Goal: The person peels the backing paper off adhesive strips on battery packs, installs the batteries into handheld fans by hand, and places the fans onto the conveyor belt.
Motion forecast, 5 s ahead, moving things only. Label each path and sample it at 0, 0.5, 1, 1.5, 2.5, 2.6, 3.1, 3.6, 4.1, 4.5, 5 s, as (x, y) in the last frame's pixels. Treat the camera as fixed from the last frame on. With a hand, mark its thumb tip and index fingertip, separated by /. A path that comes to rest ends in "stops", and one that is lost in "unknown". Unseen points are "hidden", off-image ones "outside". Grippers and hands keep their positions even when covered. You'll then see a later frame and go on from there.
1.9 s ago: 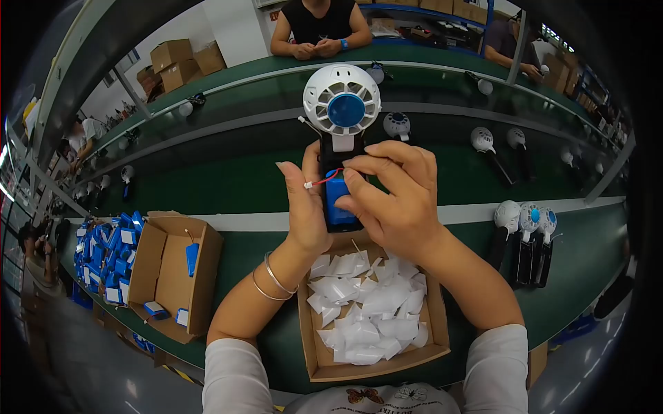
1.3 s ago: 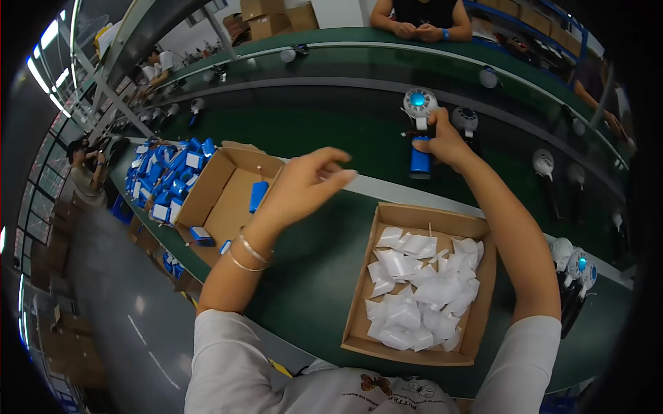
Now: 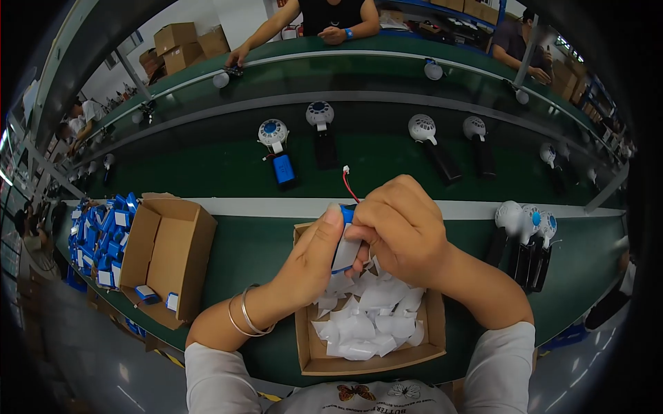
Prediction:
white and black handheld fan: (322, 132) (322, 132) (296, 134) (289, 216) (301, 242) stops
white and black handheld fan: (432, 146) (432, 146) (432, 146) (432, 146) (432, 146) (432, 146) (432, 146) (432, 146) (432, 146) (432, 146) (272, 145)
blue battery pack: (345, 238) (360, 208) (419, 194) (427, 252) (420, 255) (423, 256) (429, 262) (428, 247) (417, 225) (452, 241) (474, 213)
left hand: (332, 209)/(375, 245) (381, 228)/(359, 190) (307, 148)/(285, 147) (287, 255)/(265, 242) (424, 237)/(435, 224) (426, 238)/(436, 223) (427, 232)/(446, 233) (425, 221)/(443, 218) (414, 202)/(430, 199) (456, 261)/(474, 229) (293, 144)/(270, 161)
right hand: (352, 231)/(361, 222) (377, 251)/(383, 229) (437, 203)/(434, 177) (448, 260)/(445, 261) (447, 262)/(455, 253) (449, 256)/(457, 247) (451, 256)/(458, 247) (457, 250)/(463, 235) (443, 301)/(447, 287) (471, 246)/(455, 230) (492, 211)/(480, 194)

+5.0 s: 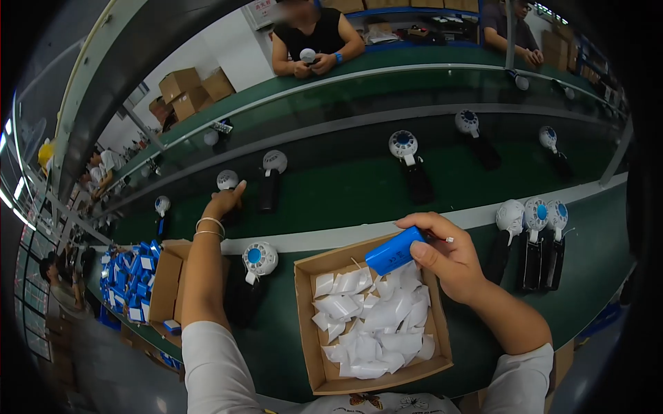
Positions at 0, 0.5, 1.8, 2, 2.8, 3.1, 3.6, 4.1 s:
white and black handheld fan: (228, 193) (242, 180) hidden hidden (264, 283) stops
white and black handheld fan: (271, 178) (260, 173) (289, 307) stops
white and black handheld fan: (410, 164) (410, 164) (338, 179) (293, 172) (321, 251) (302, 252) (401, 151) (348, 172)
blue battery pack: (395, 252) (444, 222) (476, 225) (424, 283) (333, 297) (331, 288) (405, 170) (344, 188)
blue battery pack: (182, 330) (182, 330) (182, 330) (182, 330) (182, 330) (182, 330) (182, 330) (179, 288)
left hand: (251, 186)/(238, 203) (259, 183)/(251, 197) (349, 187)/(333, 192) (322, 197)/(304, 189) (284, 237)/(349, 224) (284, 244)/(333, 221) (208, 287)/(206, 278) (199, 290)/(188, 280)
right hand: (416, 248)/(403, 226) (465, 219)/(455, 183) (497, 224)/(499, 183) (450, 266)/(443, 236) (353, 297)/(352, 286) (347, 278)/(335, 251) (403, 159)/(406, 141) (390, 236)/(382, 214)

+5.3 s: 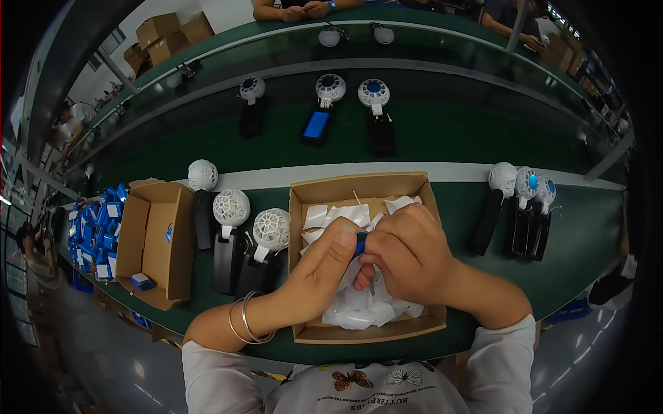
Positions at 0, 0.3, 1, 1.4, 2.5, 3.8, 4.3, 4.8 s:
white and black handheld fan: (251, 105) (251, 105) (251, 105) (212, 99) (242, 135) (621, 245) (618, 212) (618, 221)
white and black handheld fan: (377, 114) (377, 114) (377, 114) (377, 114) (377, 114) (215, 125) (201, 112) (345, 174)
blue battery pack: (358, 244) (335, 228) (398, 184) (457, 153) (299, 190) (617, 253) (616, 221) (617, 232)
left hand: (346, 230)/(371, 249) (315, 191)/(351, 210) (273, 92)/(254, 80) (213, 96)/(209, 105) (197, 168)/(271, 128) (212, 139)/(206, 127) (207, 124)/(210, 123) (342, 202)/(334, 173)
right hand: (368, 259)/(372, 244) (373, 295)/(364, 284) (428, 183)/(432, 164) (486, 154)/(482, 127) (288, 200)/(283, 166) (613, 243)/(609, 243) (615, 218)/(610, 223) (628, 211)/(629, 209)

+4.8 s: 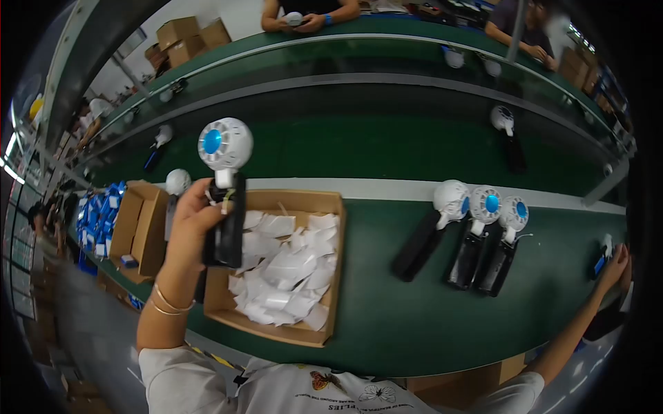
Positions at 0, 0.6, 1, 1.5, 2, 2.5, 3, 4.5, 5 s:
white and black handheld fan: (225, 188) (245, 265) (315, 227) (375, 217) stops
blue battery pack: (128, 261) (128, 261) (130, 259) (132, 254) (136, 245) (224, 230) (225, 243) (214, 222) (239, 234)
white backing paper: hidden hidden hidden hidden hidden (239, 235) (242, 251) (229, 228) (238, 233)
left hand: (228, 210)/(229, 187) (228, 302)/(216, 246) (138, 250)/(131, 236) (138, 275)/(134, 269) (121, 207)/(146, 229) (214, 211)/(259, 202) (222, 239)/(263, 214) (207, 218)/(240, 186) (244, 265)/(258, 212)
right hand: (619, 247)/(620, 245) (249, 285)/(261, 230) (312, 251)/(337, 192) (382, 230)/(396, 175) (249, 282)/(258, 232) (250, 257)/(264, 233) (264, 241)/(260, 233) (259, 289)/(250, 274) (268, 244)/(270, 233)

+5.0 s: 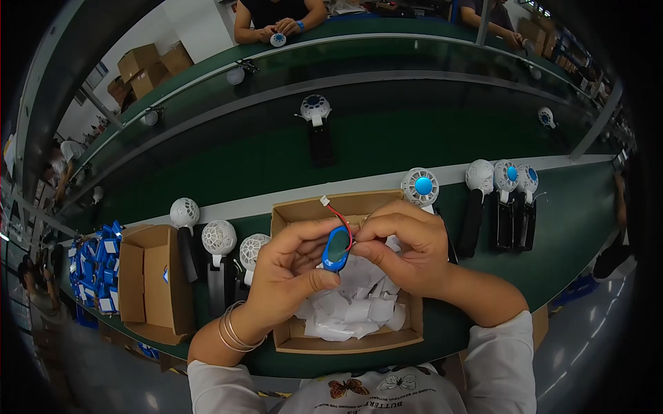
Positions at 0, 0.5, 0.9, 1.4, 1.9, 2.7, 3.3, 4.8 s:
white and black handheld fan: (318, 127) (318, 127) (318, 127) (318, 127) (318, 127) (256, 128) (228, 130) (340, 125)
blue battery pack: (337, 249) (330, 243) (340, 247) (346, 247) (354, 250) (376, 191) (385, 207) (344, 143)
white backing paper: (324, 251) (338, 254) hidden hidden hidden hidden hidden hidden
left hand: (337, 286)/(335, 221) (321, 260)/(327, 205) (339, 285)/(339, 219) (347, 281)/(349, 219) (354, 283)/(355, 223) (255, 134)/(231, 117) (253, 130)/(249, 137) (179, 283)/(173, 291)
right hand: (356, 254)/(360, 241) (357, 253)/(362, 238) (359, 250)/(363, 238) (365, 258)/(374, 249) (367, 245)/(377, 238) (397, 204)/(394, 176) (401, 213)/(400, 176) (356, 128)/(345, 101)

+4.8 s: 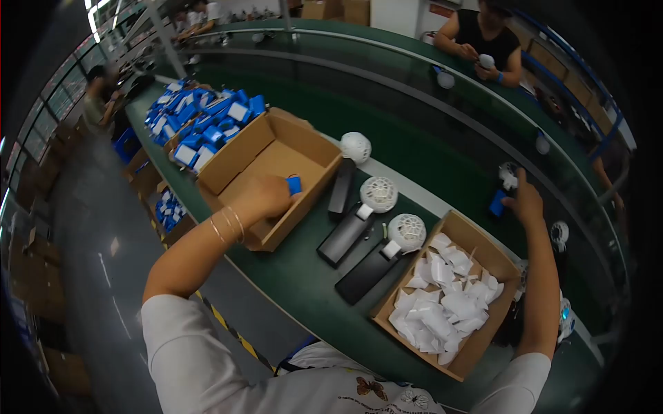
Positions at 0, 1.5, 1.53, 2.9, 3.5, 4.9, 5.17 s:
white and black handheld fan: (503, 187) (517, 182) (517, 182) (517, 182) (517, 182) hidden hidden
white and black handheld fan: (559, 245) (559, 245) (559, 245) (523, 219) (512, 200) hidden hidden
blue battery pack: (498, 202) (508, 192) (508, 192) (508, 192) (508, 192) hidden hidden
blue battery pack: (293, 185) (532, 266) (534, 273) (565, 272) (523, 242) hidden hidden
open cardboard box: (269, 176) (269, 176) (269, 176) (269, 176) (269, 176) outside outside
left hand: (294, 196)/(276, 197) (489, 284)/(491, 248) (488, 289)/(496, 255) (497, 186)/(513, 205) (491, 179)/(514, 187) outside unknown
right hand: (510, 199)/(519, 175) (488, 311)/(498, 289) (495, 308)/(504, 285) (501, 275)/(517, 270) (482, 239)/(523, 206) outside outside

